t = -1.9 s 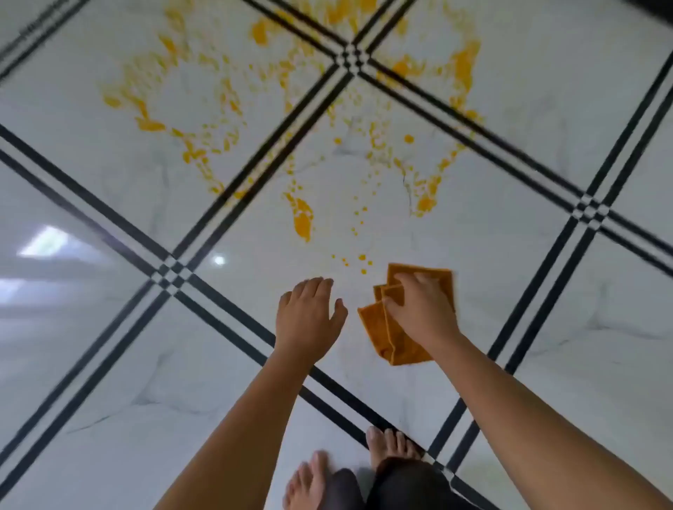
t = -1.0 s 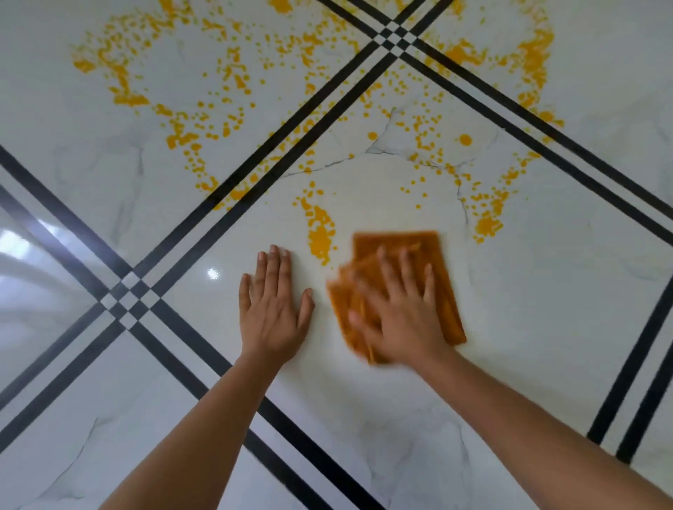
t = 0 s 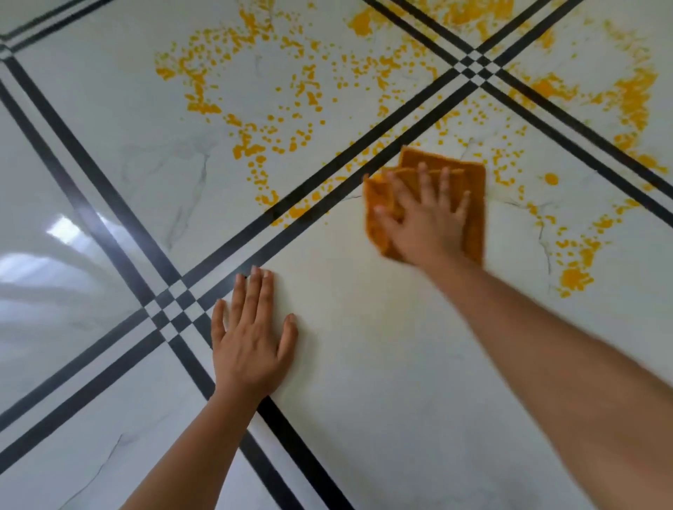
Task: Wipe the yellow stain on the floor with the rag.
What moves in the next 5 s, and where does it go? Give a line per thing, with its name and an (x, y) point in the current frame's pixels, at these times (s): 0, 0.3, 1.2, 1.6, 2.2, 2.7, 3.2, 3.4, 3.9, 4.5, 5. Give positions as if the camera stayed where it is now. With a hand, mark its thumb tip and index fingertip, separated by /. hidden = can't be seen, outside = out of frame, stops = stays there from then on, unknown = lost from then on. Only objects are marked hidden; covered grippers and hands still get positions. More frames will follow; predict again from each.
orange rag: (427, 208) (411, 210) (460, 281) (595, 219) (658, 167) (626, 184) (593, 133) (580, 90) (636, 96) (634, 53) (588, 29)
left hand: (290, 314)/(262, 269) (289, 309)/(257, 265) (390, 285)/(372, 231) (463, 257)/(441, 206) (535, 215)/(494, 177) (647, 178)/(567, 154) (650, 123)/(622, 93) (629, 82)/(622, 56) outside outside (631, 21)/outside
right hand: (376, 209)/(389, 174) (363, 213)/(372, 174) (421, 298)/(413, 252) (549, 208)/(564, 178) (611, 170)/(608, 134) (663, 170)/(639, 148) outside outside outside outside/(671, 18) outside

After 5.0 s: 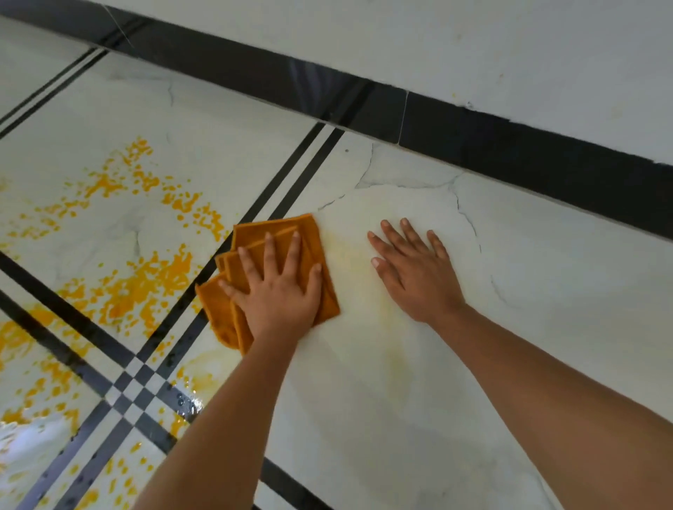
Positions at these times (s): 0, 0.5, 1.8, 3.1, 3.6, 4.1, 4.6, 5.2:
orange rag: (271, 282) (323, 303) (342, 268) (182, 368) (189, 461) outside outside outside
left hand: (314, 262)/(291, 228) (382, 294)/(359, 253) (400, 259)/(375, 223) (241, 355)/(218, 309) (249, 467)/(235, 403) outside outside outside
right hand: (377, 258)/(371, 228) (443, 282)/(441, 242) (460, 293)/(454, 257) (289, 341)/(303, 291) (253, 413)/(267, 341) outside outside/(128, 482) outside

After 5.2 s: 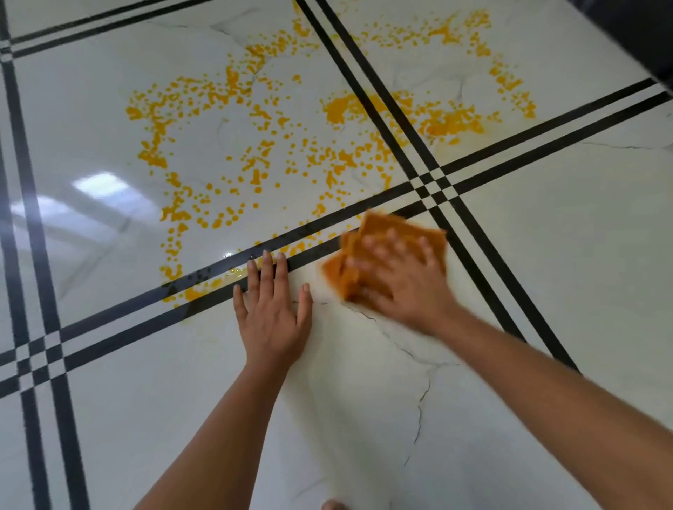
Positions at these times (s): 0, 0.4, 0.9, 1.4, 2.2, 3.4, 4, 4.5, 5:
orange rag: (387, 263) (409, 243) (407, 241) (411, 244) (448, 227) (584, 188) (662, 204) (522, 193) (518, 183)
left hand: (305, 286)/(276, 251) (308, 293)/(281, 258) (327, 295)/(301, 254) (343, 287)/(318, 245) (344, 285)/(319, 244) (487, 228)/(472, 184) (554, 205)/(535, 167) (466, 200)/(438, 169) (459, 196)/(430, 166)
right hand: (362, 284)/(353, 251) (370, 245)/(374, 217) (377, 235)/(384, 247) (410, 229)/(419, 200) (409, 224)/(422, 188) (551, 183)/(556, 155) (629, 199)/(630, 170) (490, 198)/(490, 166) (483, 193)/(496, 153)

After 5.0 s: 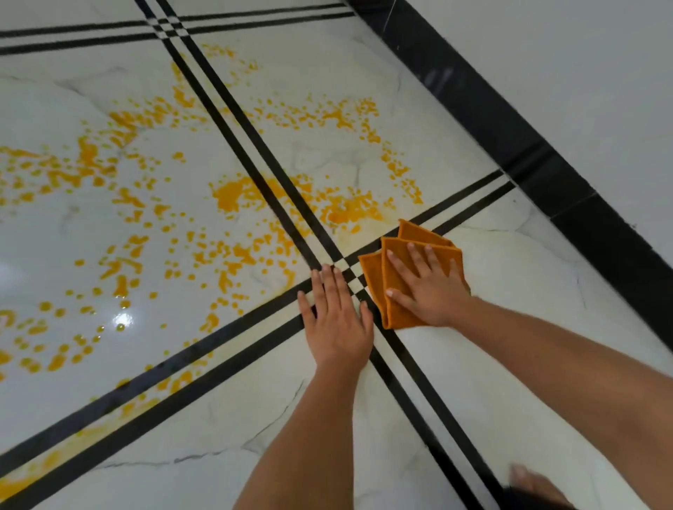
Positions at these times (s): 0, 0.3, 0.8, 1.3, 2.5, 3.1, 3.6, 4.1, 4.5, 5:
orange rag: (413, 278) (413, 267) (431, 192) (360, 199) (385, 190) (367, 227) (300, 225) (324, 279) (318, 268) (354, 252)
left hand: (362, 300)/(331, 266) (359, 268)/(328, 239) (365, 247)/(328, 219) (356, 253)/(311, 237) (357, 270)/(306, 249) (397, 208)/(360, 188) (341, 217)/(309, 183) (361, 285)/(349, 240) (364, 264)/(337, 225) (394, 250)/(372, 213)
right hand: (384, 288)/(392, 245) (387, 284)/(381, 244) (405, 197)/(400, 168) (336, 219)/(316, 190) (355, 204)/(346, 174) (402, 197)/(395, 179) (373, 207)/(368, 185) (386, 247)/(376, 221) (397, 246)/(386, 221) (427, 250)/(421, 226)

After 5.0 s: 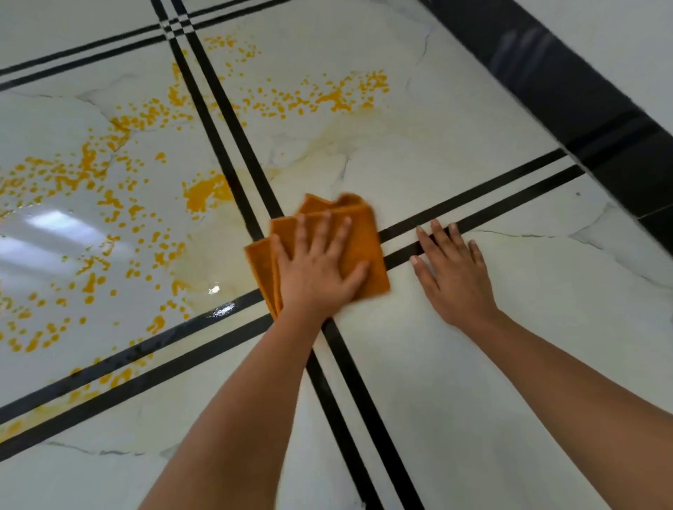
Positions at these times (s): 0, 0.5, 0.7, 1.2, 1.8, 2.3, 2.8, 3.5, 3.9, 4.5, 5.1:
orange rag: (319, 257) (374, 289) (345, 273) (212, 346) (185, 343) (159, 336) (132, 360) (0, 428) (12, 447) (22, 441) (11, 434)
left hand: (367, 256)/(346, 210) (426, 304)/(414, 250) (396, 277)/(367, 230) (265, 329)/(226, 290) (236, 335)/(206, 289) (212, 319)/(172, 281) (184, 359)/(151, 307) (55, 398)/(5, 369) (68, 430)/(25, 387) (80, 428)/(37, 386) (64, 419)/(26, 373)
right hand: (414, 257)/(419, 225) (450, 251)/(458, 220) (421, 263)/(422, 229) (309, 317)/(306, 277) (276, 325)/(282, 279) (265, 324)/(273, 279) (228, 330)/(248, 283) (116, 370)/(142, 316) (103, 374)/(129, 316) (74, 388)/(98, 332) (125, 374)/(157, 314)

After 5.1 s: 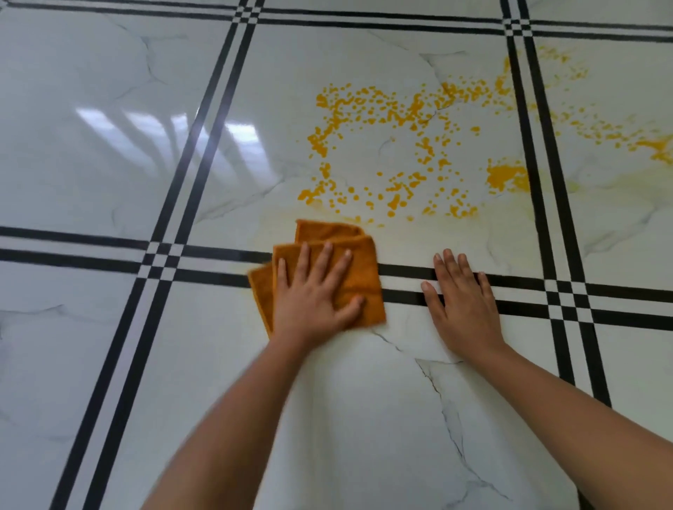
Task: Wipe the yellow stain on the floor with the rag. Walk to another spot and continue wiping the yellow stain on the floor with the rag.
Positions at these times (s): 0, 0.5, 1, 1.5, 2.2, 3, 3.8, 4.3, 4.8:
orange rag: (320, 280) (345, 296) (369, 317) hidden hidden hidden hidden outside (366, 93)
left hand: (359, 292)/(344, 244) (366, 297)/(353, 255) (349, 325)/(324, 296) unknown
right hand: (428, 286)/(437, 253) (375, 278)/(400, 258) (408, 310)/(410, 315) unknown

